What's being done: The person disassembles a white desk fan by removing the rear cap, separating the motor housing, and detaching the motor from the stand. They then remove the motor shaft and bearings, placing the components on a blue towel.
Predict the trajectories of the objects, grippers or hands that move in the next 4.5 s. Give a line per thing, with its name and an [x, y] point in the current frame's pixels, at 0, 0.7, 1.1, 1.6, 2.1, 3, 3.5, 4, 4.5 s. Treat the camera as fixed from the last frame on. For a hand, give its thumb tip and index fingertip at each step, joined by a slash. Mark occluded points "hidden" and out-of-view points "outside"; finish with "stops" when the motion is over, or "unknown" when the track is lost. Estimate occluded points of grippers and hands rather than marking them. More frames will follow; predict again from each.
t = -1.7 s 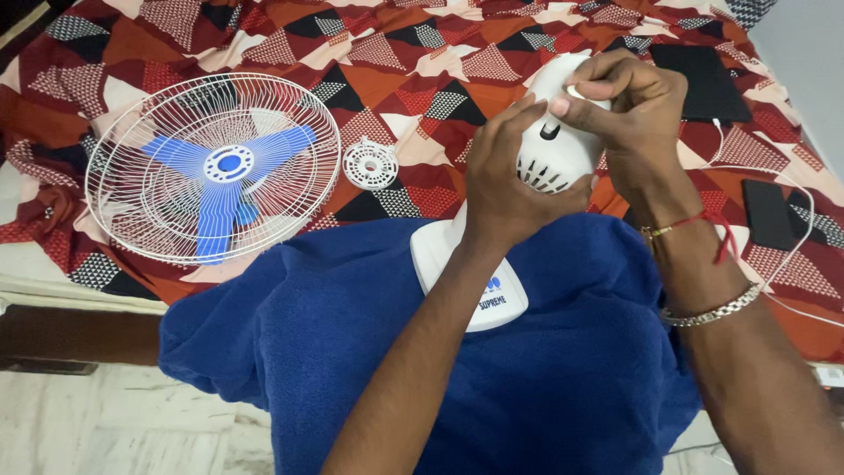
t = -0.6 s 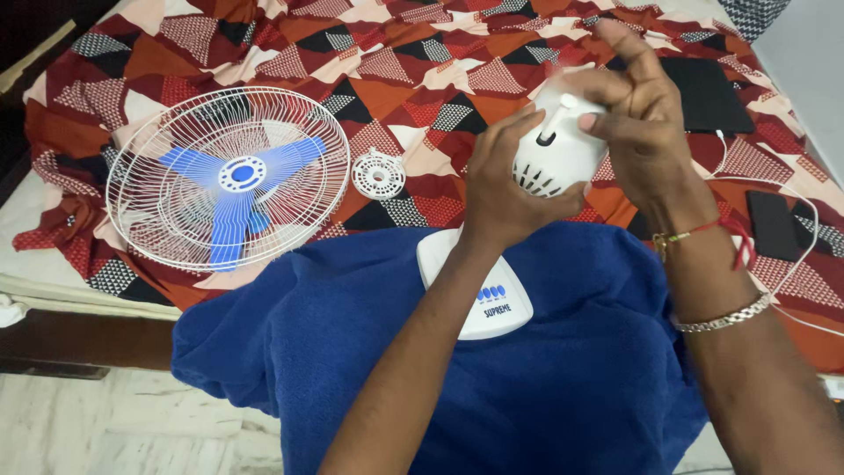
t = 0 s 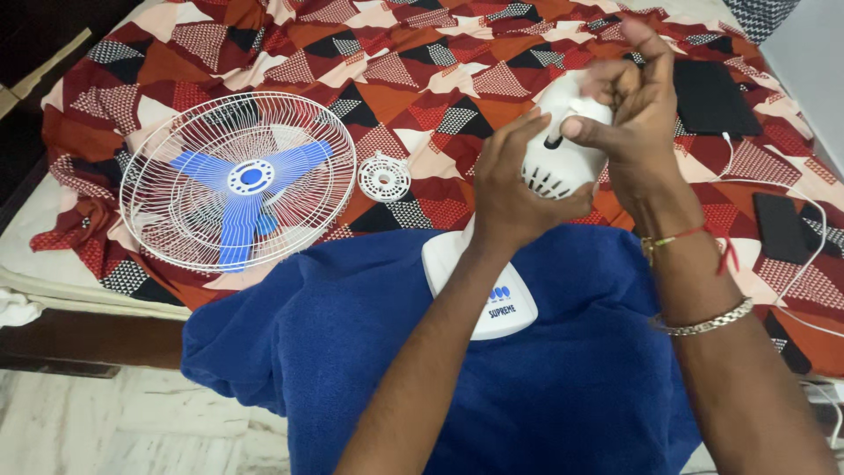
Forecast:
right hand: [566, 127]/[628, 34] [568, 125]/[607, 49] [555, 115]/[601, 32] [548, 122]/[608, 28] [547, 111]/[602, 29] [537, 110]/[567, 42] [545, 127]/[565, 70] [543, 101]/[563, 93] [542, 107]/[558, 97]

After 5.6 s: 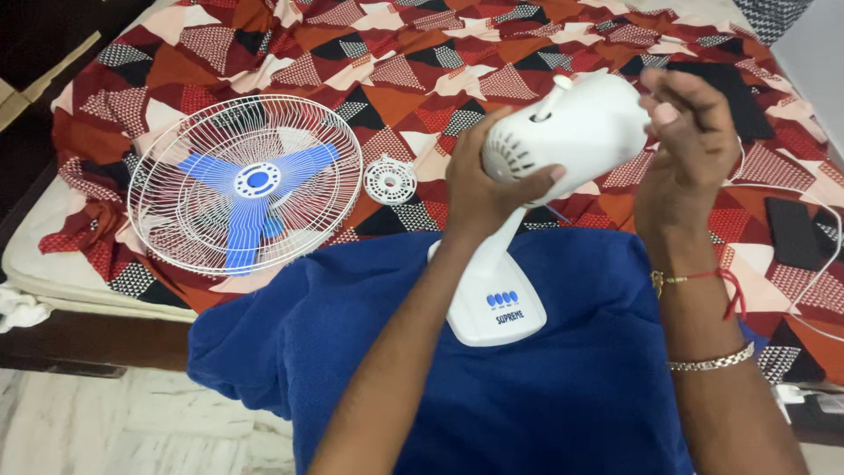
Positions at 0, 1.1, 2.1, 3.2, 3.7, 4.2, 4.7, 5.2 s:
white desk fan stand with motor: [493, 245] [490, 232] [490, 223] [499, 215] [541, 198] [559, 188] [554, 202] [548, 225]
white vented motor housing: [570, 132] [531, 111] [538, 103] [553, 106] [408, 187] [424, 200] [428, 226] [444, 253]
left hand: [560, 179]/[506, 110] [480, 172]/[485, 140] [517, 199]/[497, 164] [516, 215]/[499, 174] [505, 198]/[499, 185] [512, 213]/[501, 190] [521, 249]/[492, 215] [557, 319]/[592, 304]
right hand: [665, 113]/[677, 80] [566, 165]/[576, 152] [529, 207]/[569, 167] [478, 256]/[479, 223] [534, 229]/[548, 177] [581, 205]/[579, 173] [575, 208]/[564, 179] [575, 232]/[554, 202]

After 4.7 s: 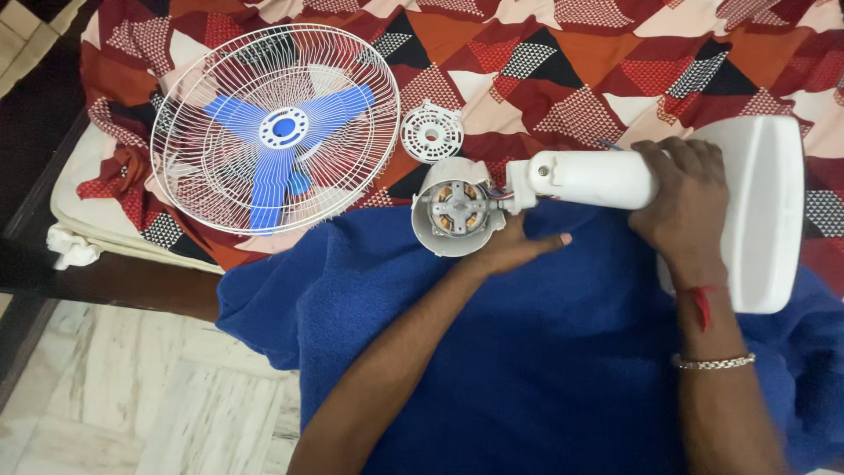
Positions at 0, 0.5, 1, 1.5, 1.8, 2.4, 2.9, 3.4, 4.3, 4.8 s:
white desk fan stand with motor: [620, 181] [608, 205] [628, 208] [644, 196] [653, 211] [642, 214] [638, 222] [656, 221] [671, 214] [659, 213]
white vented motor housing: [456, 206] [475, 234] [486, 233] [484, 227] [482, 227] [481, 230] [486, 234] [494, 245] [508, 221] [503, 221]
thin blue screwdriver: hidden hidden [625, 167] [625, 167] [625, 167] [625, 167] [610, 163] [597, 159] [591, 154] hidden
left hand: [570, 240]/[536, 188] [607, 376]/[656, 347] [490, 214]/[435, 209] [495, 217]/[476, 203] [493, 221]/[475, 191] [500, 227]/[487, 202] [491, 195]/[475, 203] [497, 222]/[478, 210] [503, 242]/[498, 176] [472, 243]/[486, 168]
right hand: [649, 191]/[639, 153] [643, 217]/[619, 176] [602, 241]/[597, 183] [499, 273]/[519, 206] [510, 265]/[522, 203] [625, 154]/[630, 138] [612, 163]/[623, 156] [606, 170]/[603, 162] [611, 172]/[591, 168] [519, 202]/[506, 191]

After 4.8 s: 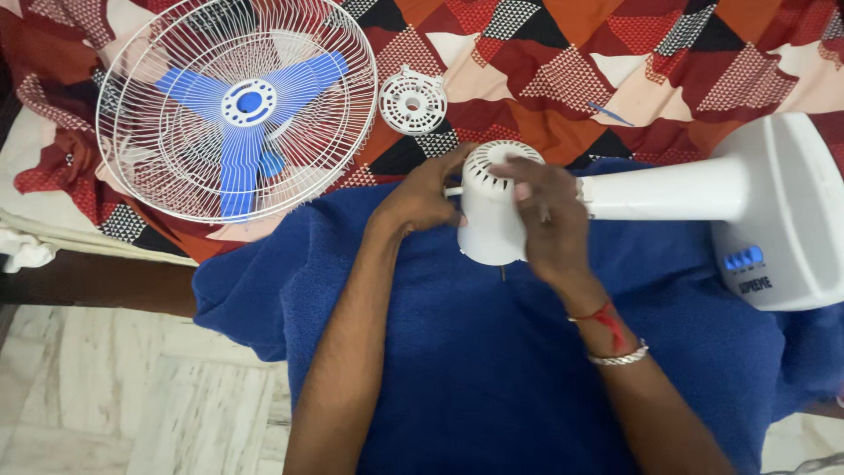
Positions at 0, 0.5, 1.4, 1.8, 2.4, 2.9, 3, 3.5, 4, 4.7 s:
white vented motor housing: [498, 203] [501, 199] [503, 198] [499, 197] [496, 198] [498, 201] [500, 202] [514, 195] [515, 189] [508, 181]
thin blue screwdriver: hidden hidden [548, 162] [533, 161] [529, 168] [533, 173] [536, 171] [558, 161] [558, 156] [551, 149]
left hand: [466, 226]/[478, 142] [465, 185]/[470, 169] [455, 192]/[456, 163] [451, 176]/[448, 164] [454, 183]/[450, 170] [448, 195]/[439, 162] [461, 189]/[454, 141] [465, 179]/[510, 163] [472, 173]/[494, 158] [477, 161]/[474, 125]
right hand: [518, 185]/[502, 172] [549, 164]/[532, 149] [510, 184]/[541, 134] [485, 211]/[531, 130] [511, 252]/[529, 136] [504, 243]/[533, 154] [510, 244]/[534, 157] [519, 241]/[564, 134] [506, 254]/[569, 131] [497, 232]/[557, 133]

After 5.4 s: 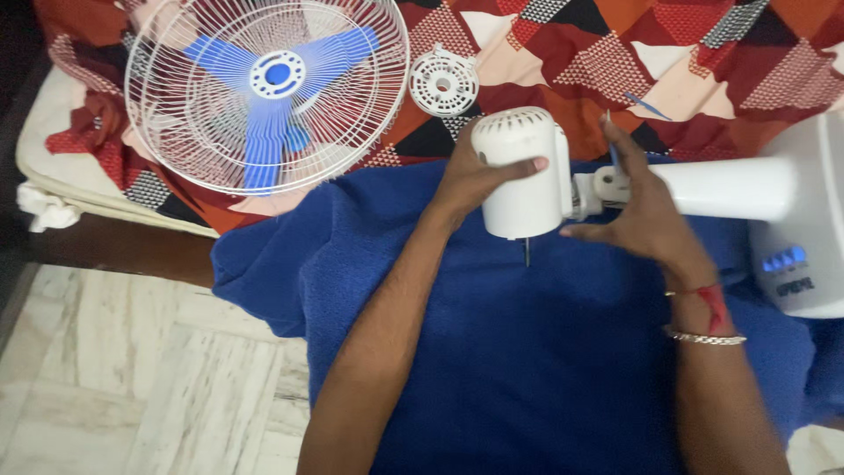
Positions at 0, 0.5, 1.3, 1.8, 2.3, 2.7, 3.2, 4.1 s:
white desk fan stand with motor: [712, 187] [726, 190] [737, 182] [724, 192] [720, 189] [717, 186] stops
white vented motor housing: [521, 174] [521, 164] [526, 164] [520, 160] [467, 99] [458, 76] [501, 95] [597, 70]
thin blue screwdriver: [612, 145] [622, 139] [636, 129] stops
left hand: [541, 164]/[512, 122] [532, 138]/[502, 121] [538, 140]/[501, 125] [533, 138]/[500, 119] [456, 67]/[435, 60] [409, 54]/[422, 59] [430, 64]/[483, 66] [511, 163]/[497, 166]
right hand: [567, 241]/[608, 122] [614, 212]/[620, 161] [628, 227]/[617, 146] [622, 194]/[618, 173] [617, 205]/[611, 176] [618, 199]/[611, 176] [601, 206]/[630, 117] [550, 120]/[661, 36]

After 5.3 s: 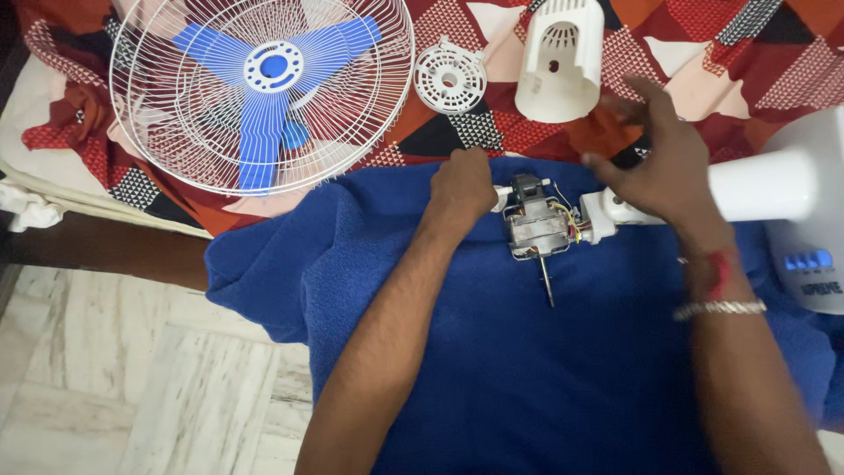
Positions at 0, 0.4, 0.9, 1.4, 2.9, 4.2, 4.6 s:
white desk fan stand with motor: [725, 186] [730, 188] [727, 189] [726, 189] [731, 193] [744, 191] [745, 189]
small off-white plastic gear: [500, 198] [499, 199] [501, 199] [502, 199] [552, 145] [678, 159] [662, 152]
left hand: [483, 189]/[478, 172] [477, 188]/[475, 175] [480, 180]/[477, 173] [487, 189]/[489, 176] [545, 153]/[559, 133] [539, 201]/[520, 158] [537, 218]/[503, 167]
right hand: [588, 160]/[632, 76] [594, 238]/[616, 183] [593, 250]/[612, 180] [594, 253]/[605, 184] [582, 182]/[605, 149] [708, 160]/[651, 149] [689, 151]/[647, 145]

